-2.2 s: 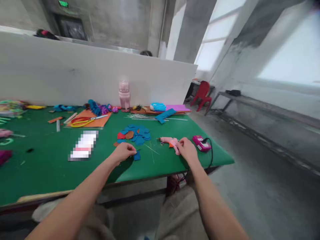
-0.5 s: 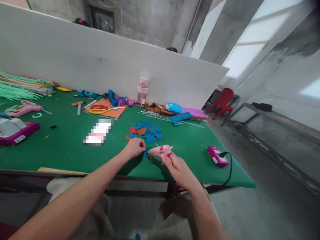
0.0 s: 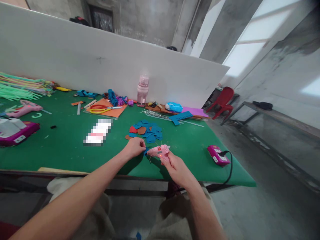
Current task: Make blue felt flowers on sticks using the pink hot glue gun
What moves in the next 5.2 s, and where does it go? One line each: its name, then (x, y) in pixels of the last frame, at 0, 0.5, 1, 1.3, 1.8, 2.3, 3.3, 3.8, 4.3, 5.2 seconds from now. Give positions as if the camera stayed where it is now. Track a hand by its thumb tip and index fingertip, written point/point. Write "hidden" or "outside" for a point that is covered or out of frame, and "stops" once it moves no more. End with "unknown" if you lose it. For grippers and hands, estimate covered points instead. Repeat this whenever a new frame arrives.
pink hot glue gun: (160, 151) (160, 151) (160, 151) (160, 151) (162, 151) (163, 151) (167, 150) (161, 151) (164, 150) (184, 142)
thin stick: (147, 147) (148, 147) (148, 147) (148, 147) (148, 147) (148, 147) (148, 147) (148, 147) (148, 147) (147, 141)
right hand: (163, 158)/(159, 154) (163, 158)/(159, 152) (164, 158)/(159, 152) (164, 158)/(160, 152) (165, 158)/(161, 153) (167, 157)/(163, 154) (170, 156)/(166, 153) (163, 158)/(160, 155) (167, 157)/(165, 158) (185, 148)/(185, 150)

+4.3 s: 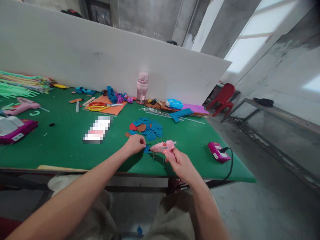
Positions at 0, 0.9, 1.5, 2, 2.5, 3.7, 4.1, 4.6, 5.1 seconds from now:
pink hot glue gun: (165, 147) (185, 139) (190, 144) stops
small blue felt piece: (147, 149) (147, 144) (143, 150) (155, 137) (167, 133) (161, 134) stops
thin stick: (148, 145) (147, 138) (142, 145) (149, 138) (160, 140) stops
left hand: (145, 146)/(144, 147) (147, 142)/(143, 141) (143, 146)/(140, 146) (149, 137)/(149, 142) (156, 139)/(154, 141) (158, 143)/(156, 144) stops
right hand: (167, 154)/(165, 155) (185, 145)/(186, 147) (146, 147)/(145, 149) (171, 132)/(171, 134) (172, 131)/(172, 134) (165, 133)/(163, 136) stops

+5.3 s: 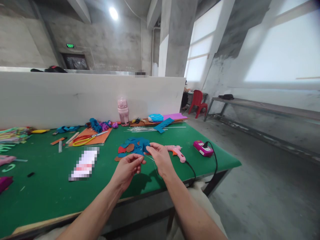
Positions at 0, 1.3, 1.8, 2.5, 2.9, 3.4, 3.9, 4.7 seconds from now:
small blue felt piece: (145, 149) (143, 146) (138, 149) (138, 150) (138, 150) (137, 150) (138, 150) (136, 153)
thin stick: (144, 156) (140, 154) (134, 157) stops
left hand: (144, 158)/(143, 159) (143, 156)/(142, 157) (133, 150)/(136, 151) (135, 152)/(136, 153) (135, 152)/(136, 153) (136, 151)/(135, 152) (137, 153)/(137, 152) (135, 150)/(134, 153)
right hand: (146, 147)/(146, 150) (140, 152)/(139, 147) (137, 157)/(136, 154) (137, 158)/(136, 155) (137, 158)/(136, 156) (136, 155)/(137, 155) (138, 154)/(138, 155) (135, 157)/(135, 158)

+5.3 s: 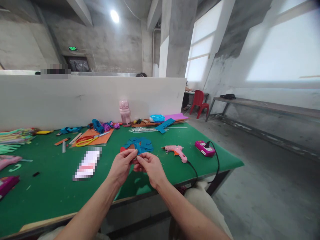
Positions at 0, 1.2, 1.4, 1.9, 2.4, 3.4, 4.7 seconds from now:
thin stick: (136, 159) (136, 160) (136, 159) (137, 159) (136, 160) (135, 162) (135, 170)
left hand: (138, 151)/(138, 154) (138, 153)/(134, 155) (137, 153)/(135, 153) (138, 153)/(137, 157) stops
right hand: (137, 156)/(137, 159) (138, 159)/(136, 161) (137, 159)/(136, 161) (138, 159)/(137, 161) (137, 159)/(136, 162) (136, 164)/(135, 165) (135, 162)/(134, 165)

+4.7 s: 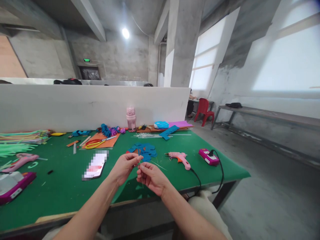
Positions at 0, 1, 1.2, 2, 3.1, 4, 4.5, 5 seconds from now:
small blue felt piece: (139, 153) (147, 158) (146, 159) (155, 155) (156, 156) (145, 159) (142, 158) (142, 157)
thin stick: (141, 173) (146, 162) (147, 162) (153, 161) (154, 163) (145, 163) (142, 166) (142, 167)
left hand: (142, 157)/(141, 160) (145, 163)/(141, 166) (147, 163)/(142, 166) (153, 166)/(154, 167) (155, 170)/(155, 171) (145, 159)/(146, 160) (144, 158)/(144, 161) (144, 156)/(143, 160)
right hand: (141, 165)/(140, 167) (150, 156)/(150, 159) (149, 158)/(147, 157) (155, 153)/(155, 155) (156, 154)/(156, 157) (148, 162)/(146, 165) (143, 167)/(142, 171) (142, 167)/(142, 170)

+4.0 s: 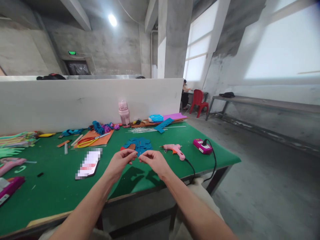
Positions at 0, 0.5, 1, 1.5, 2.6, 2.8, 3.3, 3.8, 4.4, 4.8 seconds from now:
small blue felt piece: (138, 154) (135, 153) (134, 152) (136, 154) (128, 147) (120, 143) (115, 147) (126, 148) (133, 148) (139, 154)
thin stick: (138, 158) (135, 161) (135, 162) (139, 173) (134, 161) (128, 159) (124, 160) (129, 156) (138, 160) (140, 155)
left hand: (138, 154)/(139, 155) (137, 153)/(137, 156) (136, 151)/(136, 155) (136, 153)/(138, 156) (131, 149)/(130, 153) (124, 146)/(123, 149) (118, 146)/(118, 148) (128, 149)/(128, 152) (132, 150)/(136, 153) (138, 155)/(139, 157)
right hand: (140, 156)/(140, 159) (136, 162)/(136, 166) (135, 162)/(135, 165) (138, 161)/(136, 164) (135, 162)/(134, 163) (132, 169)/(131, 170) (129, 202)/(131, 207) (142, 159)/(140, 160) (137, 162)/(138, 164) (142, 155)/(141, 155)

